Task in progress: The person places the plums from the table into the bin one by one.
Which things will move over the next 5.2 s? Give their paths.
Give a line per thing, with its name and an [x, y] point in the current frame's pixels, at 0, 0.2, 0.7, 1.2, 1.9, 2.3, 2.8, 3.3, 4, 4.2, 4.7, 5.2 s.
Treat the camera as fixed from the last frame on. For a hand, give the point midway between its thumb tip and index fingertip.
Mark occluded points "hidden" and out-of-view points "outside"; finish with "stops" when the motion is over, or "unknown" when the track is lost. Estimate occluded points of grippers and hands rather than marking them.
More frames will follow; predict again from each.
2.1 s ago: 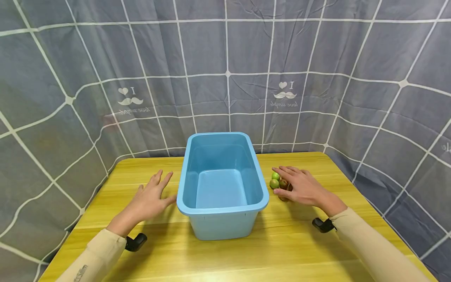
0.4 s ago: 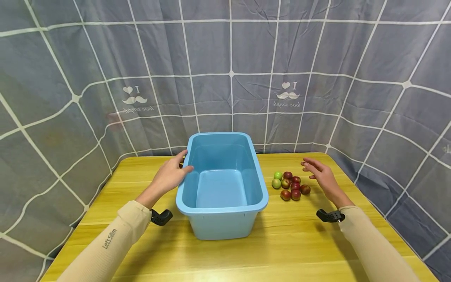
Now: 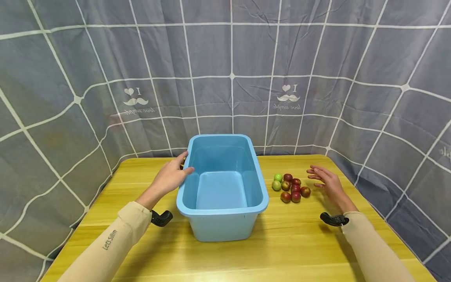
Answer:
dark red plum: [305, 191] [305, 191] [305, 191] [305, 191] [305, 191] [305, 191] [305, 191] [305, 191] [307, 187] [307, 185] [305, 178] [300, 170]
right hand: [311, 168] [312, 171] [311, 177] [307, 181] [303, 185] [303, 186] [302, 187] [302, 189] [305, 183] [306, 182] [303, 176] [299, 169]

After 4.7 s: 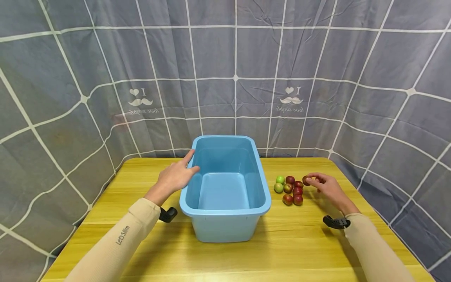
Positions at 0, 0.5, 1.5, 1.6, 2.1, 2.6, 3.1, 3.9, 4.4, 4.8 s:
dark red plum: [307, 180] [303, 173] [290, 154] [288, 153] [280, 146] [270, 140] [264, 136] [246, 132] [236, 135] [231, 146]
right hand: [305, 178] [301, 171] [287, 153] [286, 152] [278, 145] [268, 138] [260, 136] [241, 131] [230, 136] [224, 147]

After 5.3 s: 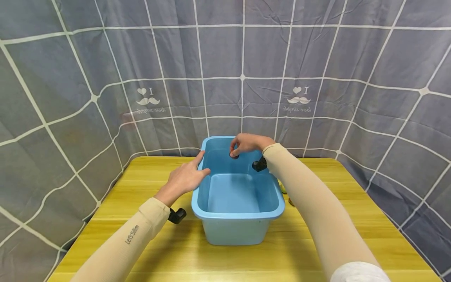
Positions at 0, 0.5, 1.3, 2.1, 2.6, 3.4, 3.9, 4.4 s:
dark red plum: [235, 154] [238, 160] [235, 181] stops
right hand: [229, 156] [233, 163] [234, 160] [242, 153] [258, 153] [287, 159] [298, 164] [301, 170]

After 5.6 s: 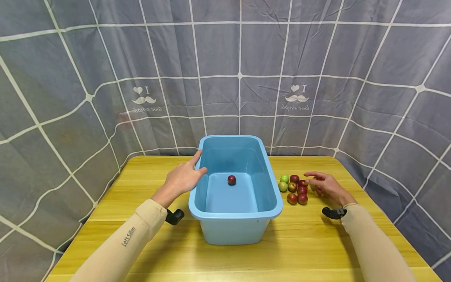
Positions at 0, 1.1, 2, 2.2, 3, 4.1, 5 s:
dark red plum: [303, 183] [303, 184] [305, 183] [304, 182] [305, 177] [296, 165] [279, 153]
right hand: [304, 178] [302, 182] [304, 182] [304, 181] [304, 175] [296, 163] [279, 152]

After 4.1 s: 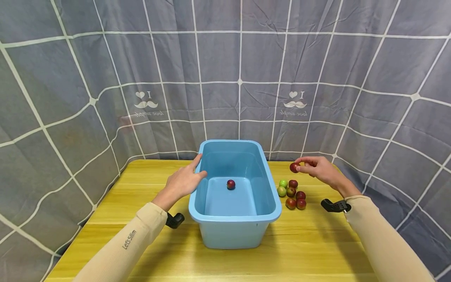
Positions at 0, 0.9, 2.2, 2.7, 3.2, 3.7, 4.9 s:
dark red plum: [295, 168] [279, 155] [241, 148] [230, 151] [222, 157] [221, 161] [217, 190]
right hand: [294, 166] [278, 156] [238, 148] [226, 152] [219, 158] [216, 162] [221, 158]

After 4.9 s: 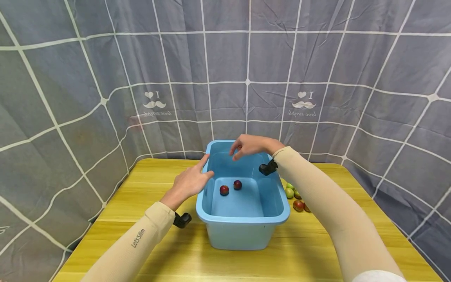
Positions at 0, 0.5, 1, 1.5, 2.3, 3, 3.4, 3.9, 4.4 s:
right hand: [229, 158] [242, 158] [256, 158] [274, 159] [297, 168] [307, 179] [310, 186] [310, 192] [310, 195]

